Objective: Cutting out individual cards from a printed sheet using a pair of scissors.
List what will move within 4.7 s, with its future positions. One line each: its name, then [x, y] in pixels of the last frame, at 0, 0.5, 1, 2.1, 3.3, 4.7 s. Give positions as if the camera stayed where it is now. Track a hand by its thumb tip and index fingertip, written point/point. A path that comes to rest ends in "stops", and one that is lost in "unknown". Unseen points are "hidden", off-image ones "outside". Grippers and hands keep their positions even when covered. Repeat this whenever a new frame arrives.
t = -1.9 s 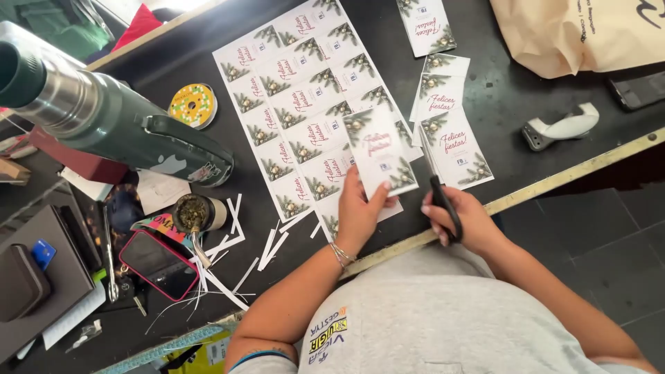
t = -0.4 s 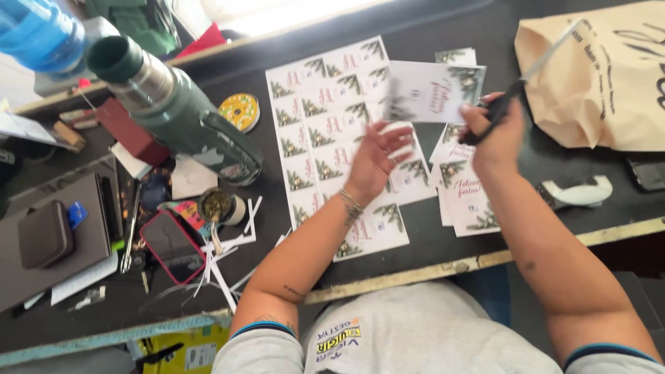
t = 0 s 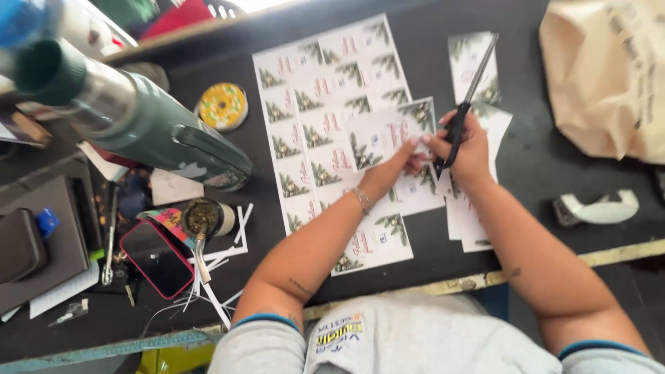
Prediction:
black-handled scissors: [464, 106] [425, 143] [427, 151] [432, 158] stops
Felices fiestas greeting card: [393, 134] [353, 124] [362, 124] [372, 133] stops
left hand: [417, 138]/[427, 160] [374, 124]/[398, 136] [396, 129]/[410, 139] [410, 142]/[415, 146] stops
right hand: [424, 138]/[444, 123] [412, 166]/[416, 157] [414, 182]/[411, 166] [414, 192]/[413, 173] [414, 187]/[412, 173] [413, 183]/[414, 178]

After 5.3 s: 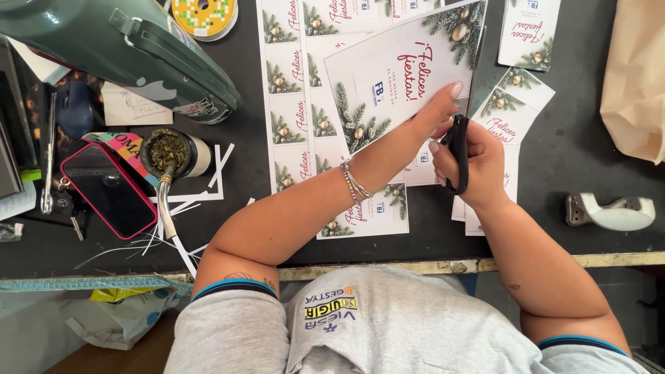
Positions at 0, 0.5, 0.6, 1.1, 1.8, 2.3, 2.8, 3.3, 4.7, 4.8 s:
black-handled scissors: [462, 118] [462, 118] [462, 118] [477, 118] [456, 121] [456, 121] [451, 121] [442, 117] [441, 127] [457, 129]
Felices fiestas greeting card: [405, 73] [406, 73] [407, 73] [425, 85] [395, 91] [396, 90] [397, 90] [374, 80] [369, 99] [392, 102]
left hand: [468, 89]/[458, 104] [470, 100]/[458, 110] [471, 103]/[457, 111] [468, 97]/[455, 116] [458, 117]/[449, 133] [457, 118]/[451, 130] [456, 117]/[451, 129] [444, 97]/[425, 124] [418, 111]/[419, 115] [452, 120]/[447, 121]
right hand: [434, 145]/[436, 140] [434, 144]/[437, 139] [433, 145]/[436, 138] [444, 139]/[450, 139] [430, 141]/[436, 136] [431, 143]/[436, 138] [432, 143]/[436, 138] [429, 135]/[433, 119] [425, 144]/[429, 134] [436, 147]/[439, 143]

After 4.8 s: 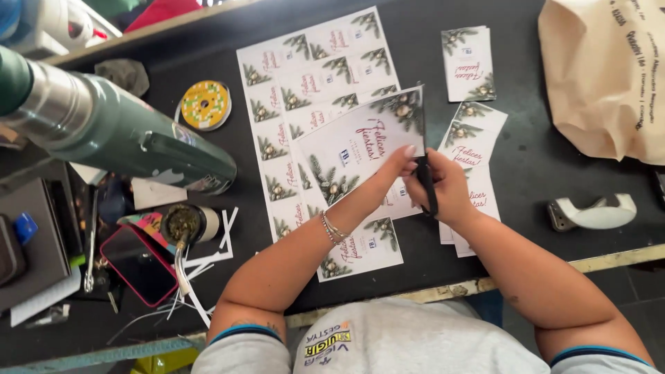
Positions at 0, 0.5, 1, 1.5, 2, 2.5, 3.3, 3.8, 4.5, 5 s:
black-handled scissors: [423, 158] [427, 158] [428, 156] [437, 137] [469, 108] [444, 115] [415, 160] stops
Felices fiestas greeting card: [363, 145] [370, 144] [371, 144] [379, 137] [393, 125] [378, 115] [349, 93] [356, 94] stops
left hand: [415, 152]/[416, 152] [428, 149]/[433, 160] [422, 151]/[427, 163] [426, 150]/[433, 164] [403, 151]/[396, 152] [395, 136]/[337, 81] [378, 129]/[365, 87] [381, 131]/[370, 90] stops
right hand: [408, 176]/[410, 172] [410, 176]/[414, 175] [409, 176]/[415, 174] [412, 165]/[422, 163] [431, 134]/[446, 128] [418, 146]/[428, 142] [401, 190]/[401, 180] [401, 188]/[401, 179] stops

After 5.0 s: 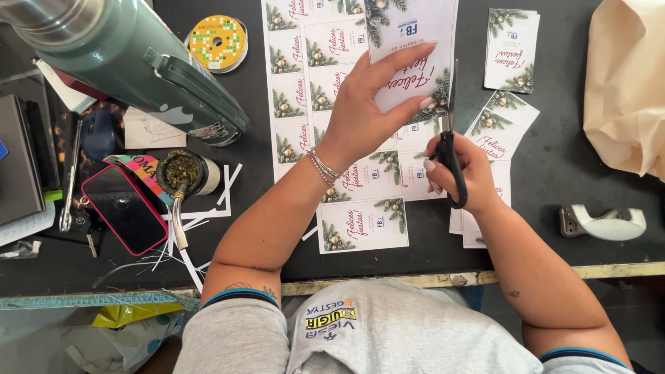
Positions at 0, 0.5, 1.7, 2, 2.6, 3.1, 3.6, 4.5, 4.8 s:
black-handled scissors: [448, 135] [447, 135] [446, 135] [446, 135] [460, 141] [458, 144] [457, 144] [488, 123] [486, 122]
Felices fiestas greeting card: [412, 53] [412, 53] [412, 53] [411, 52] [438, 69] [439, 69] [439, 68] [463, 97] [461, 96]
left hand: [428, 100]/[429, 50] [430, 100]/[430, 51] [430, 103]/[431, 52] [430, 103]/[430, 52] [447, 119]/[453, 62] [448, 122]/[453, 64] [450, 124]/[452, 65] [469, 151]/[479, 89] [465, 151]/[475, 92]
right hand: [427, 162]/[429, 157] [426, 160]/[429, 158] [420, 159]/[431, 159] [420, 160]/[429, 159] [434, 158]/[437, 154] [434, 157]/[438, 154] [430, 155]/[435, 153] [448, 147]/[456, 148] [449, 149]/[458, 149]

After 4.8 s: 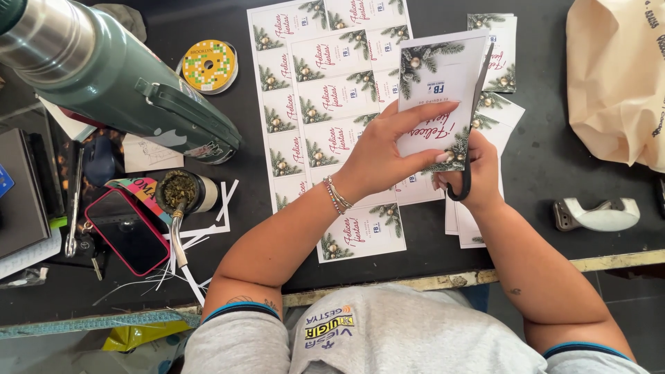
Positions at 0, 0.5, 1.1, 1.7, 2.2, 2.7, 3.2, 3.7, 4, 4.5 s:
black-handled scissors: [471, 125] [470, 125] [484, 123] [486, 116] [480, 112] [471, 120] [459, 127] [460, 126] [460, 125] [455, 125]
Felices fiestas greeting card: [439, 103] [440, 104] [452, 117] [451, 119] [446, 96] [408, 73] [394, 71] [397, 77] stops
left hand: [448, 154]/[452, 98] [450, 155]/[456, 100] [454, 167]/[464, 114] [455, 170]/[464, 114] [428, 153]/[433, 89] [373, 99]/[365, 40] [340, 77]/[349, 54] [341, 84]/[353, 57] stops
right hand: [437, 153]/[447, 152] [438, 155]/[445, 152] [432, 156]/[448, 148] [431, 159]/[453, 138] [439, 137]/[452, 146] [442, 148]/[446, 148] [436, 155]/[436, 151] stops

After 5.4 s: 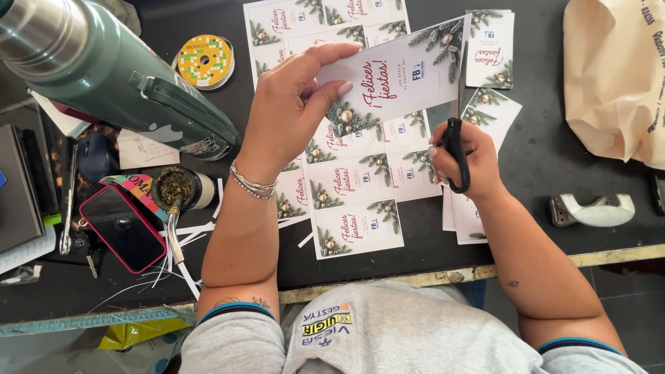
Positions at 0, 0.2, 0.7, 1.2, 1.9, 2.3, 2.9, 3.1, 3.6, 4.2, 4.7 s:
black-handled scissors: [455, 121] [455, 121] [454, 121] [467, 122] [471, 118] [470, 117] [468, 118] [469, 117] [480, 112] [418, 130] [414, 131]
Felices fiestas greeting card: [396, 77] [396, 77] [396, 78] [408, 99] [411, 101] [409, 101] [409, 99] [411, 100] [429, 83] [361, 107] [359, 111]
left hand: [345, 82]/[355, 54] [344, 83]/[354, 54] [343, 83]/[354, 55] [360, 101]/[373, 68] [364, 103]/[379, 73] [363, 102]/[378, 71] [362, 102]/[377, 70] [362, 101]/[377, 68] [391, 111]/[349, 17] [386, 123]/[391, 119] [391, 128]/[399, 142]
right hand: [432, 149]/[434, 146] [430, 148]/[435, 148] [429, 148]/[434, 148] [439, 149]/[439, 143] [441, 145]/[446, 144] [439, 144]/[445, 144] [438, 145]/[443, 145] [438, 145]/[442, 146] [448, 138]/[452, 139] [409, 161]/[410, 147] [407, 165]/[406, 152]

